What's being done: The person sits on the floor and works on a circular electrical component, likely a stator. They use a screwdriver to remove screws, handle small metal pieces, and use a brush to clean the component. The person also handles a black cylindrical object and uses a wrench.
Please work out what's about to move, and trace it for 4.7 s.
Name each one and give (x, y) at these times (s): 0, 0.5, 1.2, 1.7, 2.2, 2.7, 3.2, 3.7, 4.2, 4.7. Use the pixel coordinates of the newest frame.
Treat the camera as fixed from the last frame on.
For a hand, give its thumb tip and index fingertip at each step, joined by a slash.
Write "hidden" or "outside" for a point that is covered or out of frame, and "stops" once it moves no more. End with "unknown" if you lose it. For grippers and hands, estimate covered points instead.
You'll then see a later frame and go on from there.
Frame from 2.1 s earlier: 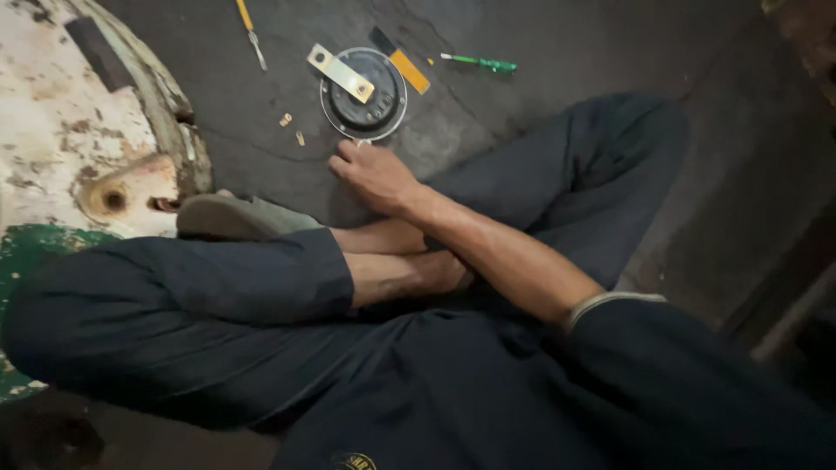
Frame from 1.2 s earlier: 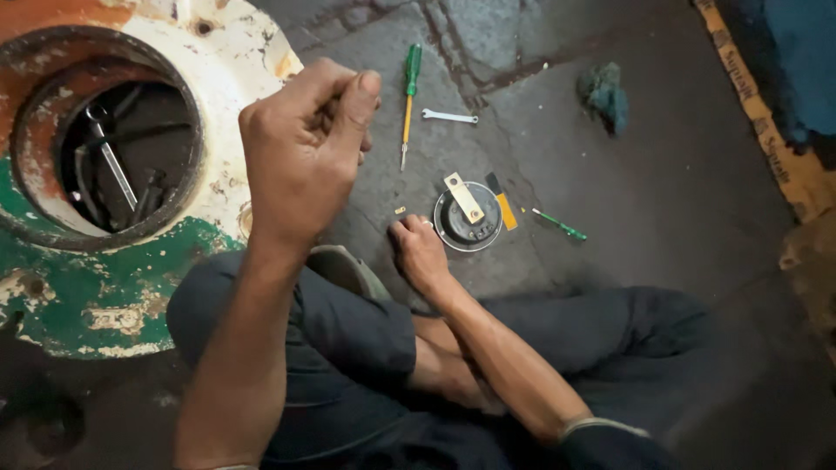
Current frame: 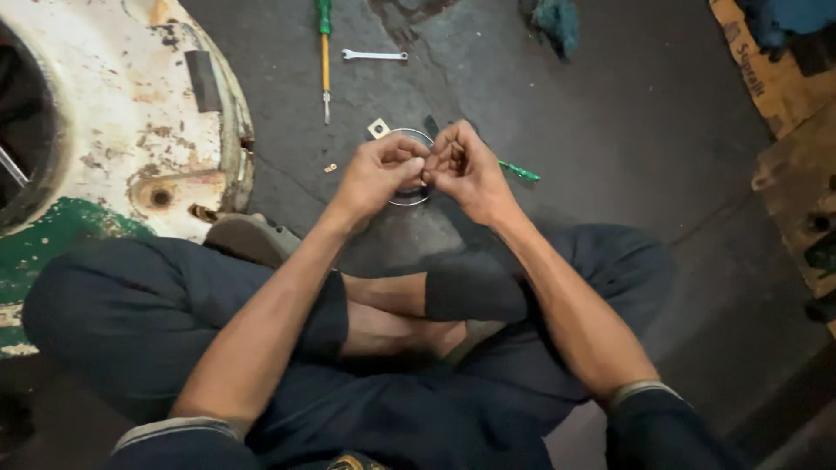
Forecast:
round black horn with metal bracket: (409, 170) (409, 170) (419, 163) (422, 161) (422, 160) (424, 159) (423, 170) (425, 163) stops
small brass terminal: (423, 178) (433, 167) (445, 175) stops
left hand: (420, 165)/(426, 156) (425, 167)/(421, 154) (428, 178)/(435, 144) (425, 193)/(438, 146) (424, 194)/(436, 144) (421, 194)/(435, 145) (415, 199)/(438, 157) (416, 198)/(442, 153) (416, 192)/(441, 150) (420, 193)/(442, 144)
right hand: (430, 176)/(438, 154) (439, 166)/(442, 167) (457, 177)/(454, 180) (453, 176)/(452, 179) (453, 175)/(452, 178) (421, 220)/(422, 219) (384, 237)/(375, 222) (385, 229)/(378, 213) (426, 231)/(414, 213) (457, 179)/(448, 158)

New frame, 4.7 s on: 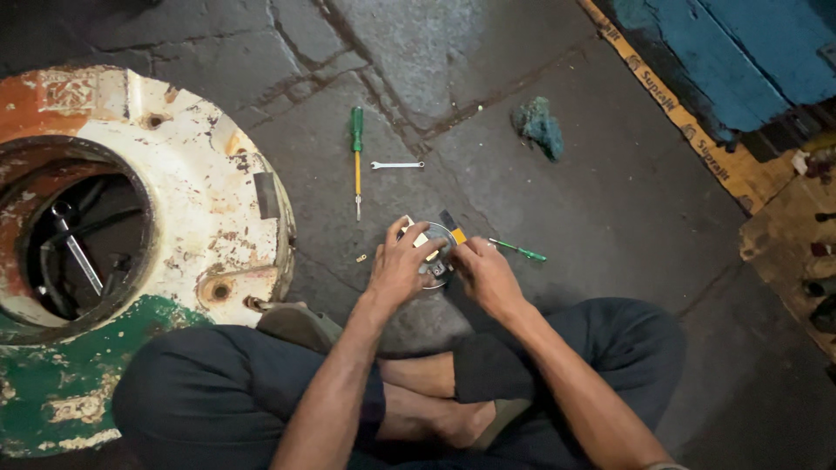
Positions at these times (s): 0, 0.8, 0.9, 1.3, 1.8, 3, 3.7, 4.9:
left hand: (430, 286)/(445, 242) (430, 286)/(444, 244) (432, 286)/(444, 244) (431, 287)/(444, 244) (430, 286)/(443, 245) (407, 272)/(436, 241) (392, 241)/(388, 228) (389, 252)/(382, 250)
right hand: (461, 271)/(452, 254) (460, 267)/(454, 252) (460, 267)/(455, 248) (452, 267)/(447, 251) (456, 265)/(454, 253) (459, 280)/(444, 259) (450, 272)/(448, 260) (445, 258)/(443, 246)

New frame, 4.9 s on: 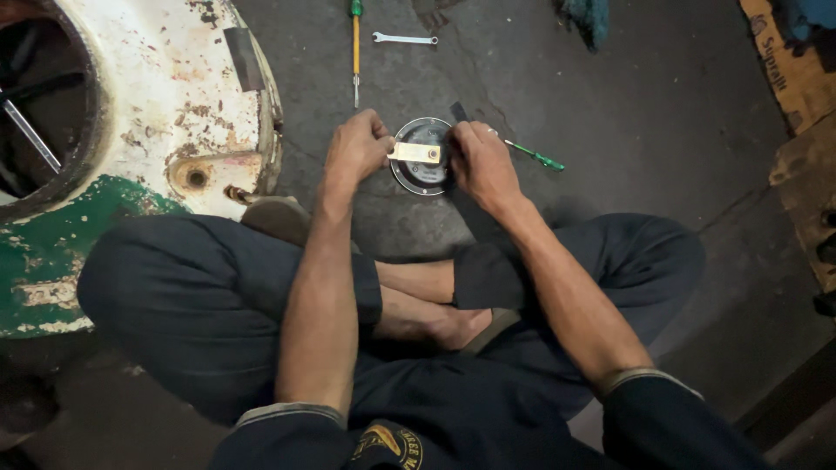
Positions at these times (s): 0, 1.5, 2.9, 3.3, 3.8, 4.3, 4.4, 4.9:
round black horn with metal bracket: (425, 157) (419, 146) (419, 146) (416, 150) (423, 156) (443, 166) stops
small silver wrench: (405, 39) (405, 39) (405, 39) (398, 40) (480, 87) (517, 122) (508, 126) (491, 145)
left hand: (388, 140)/(381, 138) (305, 86)/(306, 95) (456, 189)/(457, 178) (450, 203)/(456, 166) (451, 183)/(468, 159) (458, 185)/(471, 162) (462, 187)/(475, 168) (474, 180)/(454, 126)
right hand: (454, 154)/(454, 139) (393, 212)/(396, 210) (400, 16)/outside (410, 47)/(409, 34) (480, 94)/(483, 91) (522, 129)/(525, 126) (518, 130)/(520, 126) (504, 138)/(501, 137)

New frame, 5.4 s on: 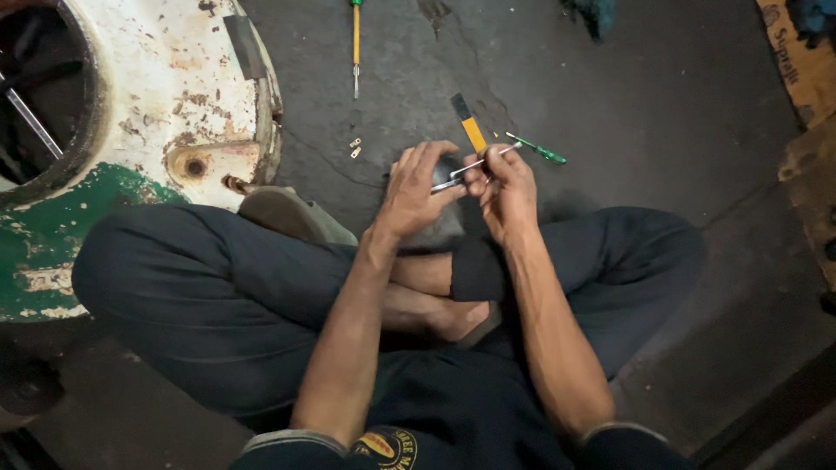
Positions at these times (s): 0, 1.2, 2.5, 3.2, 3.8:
small silver wrench: (485, 159) (486, 177) (489, 177) (466, 191) (460, 163)
left hand: (463, 192)/(452, 149) (460, 195)/(449, 175) (464, 194)/(454, 178) (451, 185)/(451, 169) (459, 179)/(443, 171)
right hand: (497, 150)/(488, 154) (503, 166)/(491, 169) (508, 164)/(492, 171) (456, 189)/(457, 180) (533, 171)/(550, 154)

